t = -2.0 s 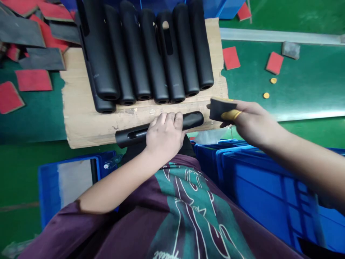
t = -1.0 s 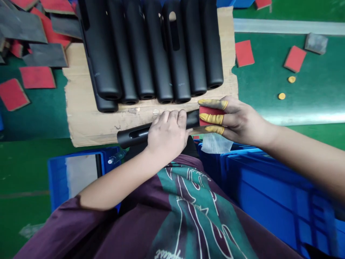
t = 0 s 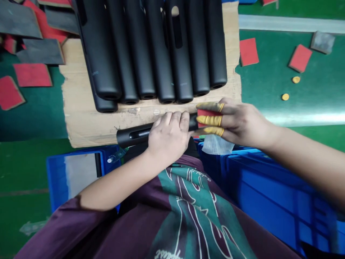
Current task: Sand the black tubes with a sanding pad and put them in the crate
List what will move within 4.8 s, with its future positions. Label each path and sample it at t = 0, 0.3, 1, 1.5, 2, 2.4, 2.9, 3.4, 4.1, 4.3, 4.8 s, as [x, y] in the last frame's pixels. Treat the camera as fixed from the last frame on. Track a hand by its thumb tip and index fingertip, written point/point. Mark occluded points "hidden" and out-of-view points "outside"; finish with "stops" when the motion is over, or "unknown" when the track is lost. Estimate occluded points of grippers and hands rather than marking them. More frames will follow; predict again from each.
black slotted tube: [161, 129] [161, 130] [161, 129] [161, 128] [161, 129] [163, 129] [161, 129] [163, 128] [164, 129] [165, 129] [178, 157]
red and gray sanding pad: [209, 119] [213, 113] [208, 121] [210, 118] [208, 119] [217, 113] [208, 121] [211, 118] [233, 110] [239, 107] [319, 97]
left hand: [189, 131]/[186, 114] [189, 132]/[186, 114] [189, 131]/[185, 114] [189, 131]/[185, 113] [188, 130]/[184, 113] [189, 130]/[184, 112] [189, 130]/[184, 113] [187, 130]/[184, 112] [189, 131]/[184, 113] [188, 132]/[186, 114] [195, 168]/[191, 142]
right hand: [207, 134]/[196, 124] [207, 132]/[196, 122] [207, 137]/[194, 131] [208, 134]/[195, 127] [207, 133]/[196, 129] [208, 129]/[198, 120] [208, 130]/[196, 125] [209, 130]/[197, 128] unknown

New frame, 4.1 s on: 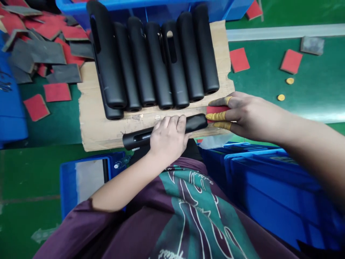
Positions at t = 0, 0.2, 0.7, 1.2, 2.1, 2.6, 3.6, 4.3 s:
black slotted tube: [165, 132] [166, 132] [171, 150] [147, 149] [142, 139] [137, 138] [150, 125] [163, 120]
red and gray sanding pad: [226, 111] [232, 109] [270, 98] hidden [125, 150] hidden hidden [177, 97]
left hand: [188, 132]/[183, 116] [187, 133]/[185, 118] [187, 160]/[179, 136] [167, 162]/[149, 133] [156, 143]/[147, 128] [151, 145]/[132, 124] [162, 132]/[147, 109] [176, 116]/[168, 100]

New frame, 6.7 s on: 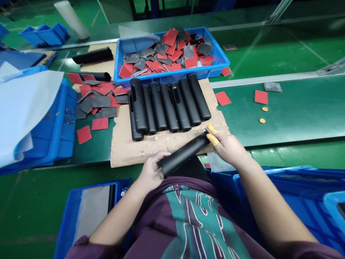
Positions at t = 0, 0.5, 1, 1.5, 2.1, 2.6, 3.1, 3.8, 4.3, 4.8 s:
red and gray sanding pad: [210, 134] [211, 134] [209, 132] [205, 136] [178, 159] [171, 165] [182, 153] [172, 166] [180, 155] [187, 145]
left hand: [165, 172]/[172, 160] [173, 171]/[169, 166] [168, 170]/[169, 164] [163, 177]/[166, 162] [167, 175]/[170, 162] [168, 173]/[171, 162] [167, 175]/[170, 159] stops
right hand: [208, 136]/[206, 130] [204, 142]/[202, 135] [206, 134]/[202, 129] [200, 141]/[195, 135] [178, 162]/[172, 149] [172, 171]/[164, 156] [181, 160]/[174, 148] [174, 170]/[167, 155] [182, 158]/[177, 148] [187, 149]/[183, 140]

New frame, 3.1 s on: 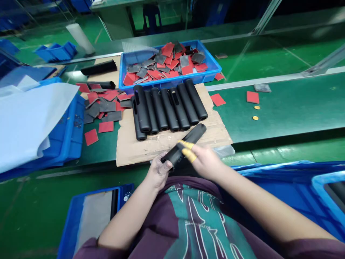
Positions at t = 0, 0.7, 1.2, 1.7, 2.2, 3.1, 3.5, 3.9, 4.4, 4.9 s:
red and gray sanding pad: [182, 147] [173, 158] [180, 150] [187, 141] [201, 127] [203, 125] [203, 125] [193, 132] [199, 127] [202, 125]
left hand: [169, 163]/[172, 154] [170, 164]/[173, 156] [168, 163]/[171, 152] [168, 165]/[172, 156] [166, 164]/[168, 154] [165, 157]/[170, 144] [164, 155]/[172, 147] [159, 151]/[171, 147] [163, 154]/[172, 146] [162, 155]/[173, 147]
right hand: [181, 153]/[174, 144] [175, 161]/[169, 150] [182, 151]/[178, 144] [186, 144]/[183, 137] [198, 134]/[194, 129] [198, 131]/[196, 126] [198, 131]/[196, 126] [191, 138]/[189, 130] [195, 132]/[192, 127] [198, 130]/[195, 126]

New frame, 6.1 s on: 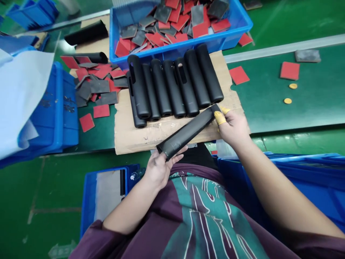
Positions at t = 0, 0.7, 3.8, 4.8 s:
black slotted tube: [187, 134] [164, 139] [173, 129] [177, 134]
red and gray sanding pad: [216, 110] [234, 115] [209, 116] [224, 124]
left hand: [171, 143]/[179, 144] [171, 153]/[155, 130] [199, 128]/[191, 116] [197, 138]/[189, 125]
right hand: [215, 113]/[212, 110] [259, 101]/[206, 103] [208, 123]/[206, 106] [217, 122]/[224, 110]

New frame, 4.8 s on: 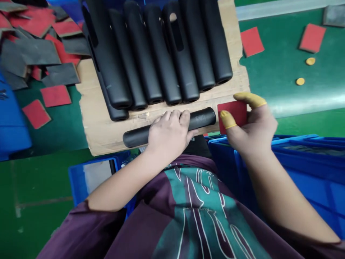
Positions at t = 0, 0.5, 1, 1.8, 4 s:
red and gray sanding pad: [232, 116] [224, 116] [221, 110] [221, 111] hidden
left hand: [195, 133]/[184, 115] [195, 131]/[186, 115] [195, 131]/[186, 115] [192, 132]/[187, 114] [198, 126]/[198, 105]
right hand: [223, 113]/[233, 97] [211, 110]/[219, 96] [210, 109]/[218, 96] [211, 109]/[220, 99] unknown

